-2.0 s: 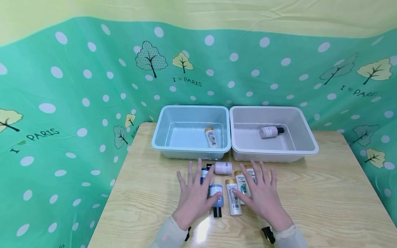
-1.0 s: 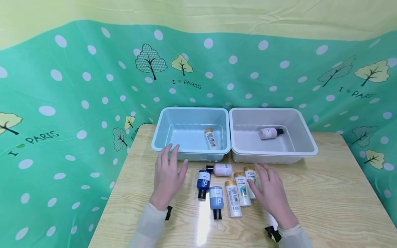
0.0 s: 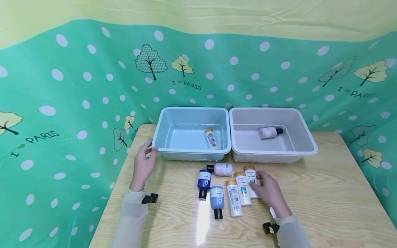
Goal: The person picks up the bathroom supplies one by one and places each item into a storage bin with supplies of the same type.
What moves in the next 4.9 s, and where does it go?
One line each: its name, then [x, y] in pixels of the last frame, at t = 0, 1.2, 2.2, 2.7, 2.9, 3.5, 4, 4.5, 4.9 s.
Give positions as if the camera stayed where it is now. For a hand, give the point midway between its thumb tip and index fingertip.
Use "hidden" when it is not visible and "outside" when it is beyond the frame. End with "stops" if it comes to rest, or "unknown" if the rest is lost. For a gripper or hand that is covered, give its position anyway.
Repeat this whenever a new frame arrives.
white shampoo bottle with gold cap: [252, 181] [252, 185] [241, 158] [224, 130] [214, 118] [197, 114] [199, 126] [175, 144] [175, 144]
right hand: [253, 179] [253, 183] [243, 154] [225, 126] [215, 114] [196, 112] [196, 125] [199, 125] [195, 117]

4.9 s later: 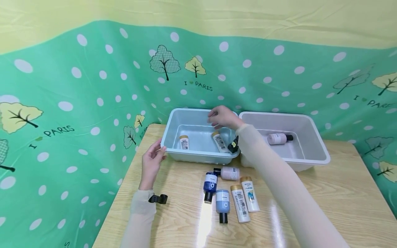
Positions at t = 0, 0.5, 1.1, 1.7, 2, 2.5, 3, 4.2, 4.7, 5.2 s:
white shampoo bottle with gold cap: [250, 194] [250, 194] [250, 194] [250, 194] [250, 194] [251, 195] [250, 195] [250, 195] [251, 191] [250, 184]
right hand: [205, 119] [220, 121] [246, 154] [252, 177] [253, 186] [250, 188] [247, 188] [247, 187] [248, 182] [246, 176]

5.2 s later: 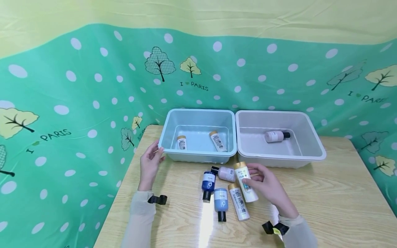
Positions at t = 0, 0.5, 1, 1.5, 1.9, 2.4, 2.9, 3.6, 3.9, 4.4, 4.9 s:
white shampoo bottle with gold cap: [246, 182] [245, 160] [227, 130] [206, 115] [206, 126] [189, 143] stops
right hand: [243, 174] [242, 151] [224, 122] [202, 109] [201, 122] [205, 122] [206, 116] [226, 135] [234, 149] [238, 172] [240, 187]

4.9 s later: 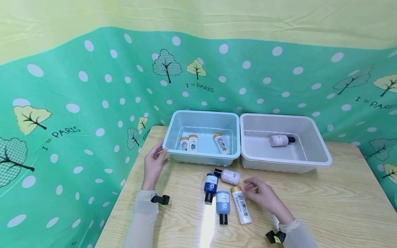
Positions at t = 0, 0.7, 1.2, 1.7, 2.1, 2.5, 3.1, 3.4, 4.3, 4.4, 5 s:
white shampoo bottle with gold cap: [241, 205] [240, 205] [240, 205] [239, 206] [240, 205] [241, 200] [240, 184] [240, 174] [230, 132] [228, 128] [213, 115]
right hand: [243, 189] [238, 200] [236, 200] [235, 201] [236, 199] [238, 194] [238, 177] [239, 167] [230, 126] [227, 121] [211, 110]

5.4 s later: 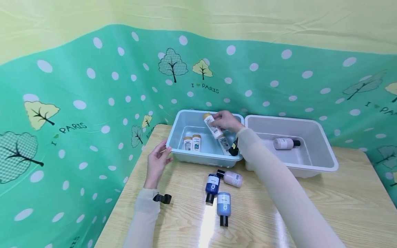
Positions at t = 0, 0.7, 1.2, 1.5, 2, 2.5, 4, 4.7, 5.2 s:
white shampoo bottle with gold cap: [213, 126] [211, 145] stops
left hand: [165, 144] [166, 144] [166, 144] [165, 144] [165, 144] [166, 144] [196, 171] [206, 178] [209, 181]
right hand: [209, 121] [213, 117] [216, 116] [217, 117] [230, 124] [247, 132] [306, 150] [335, 159] [337, 162]

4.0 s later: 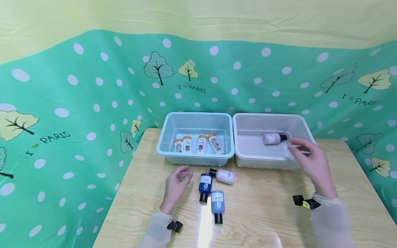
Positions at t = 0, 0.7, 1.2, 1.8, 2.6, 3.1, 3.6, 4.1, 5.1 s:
dark blue bottle with black cap: [205, 187] [205, 187] [205, 186] [206, 187] [204, 186] [206, 184] [216, 181] [225, 170] [253, 113]
left hand: [188, 171] [199, 178] [201, 180] [204, 182] [201, 180] [202, 178] [212, 175] [220, 162] [249, 105]
right hand: [290, 143] [318, 150] [320, 152] stops

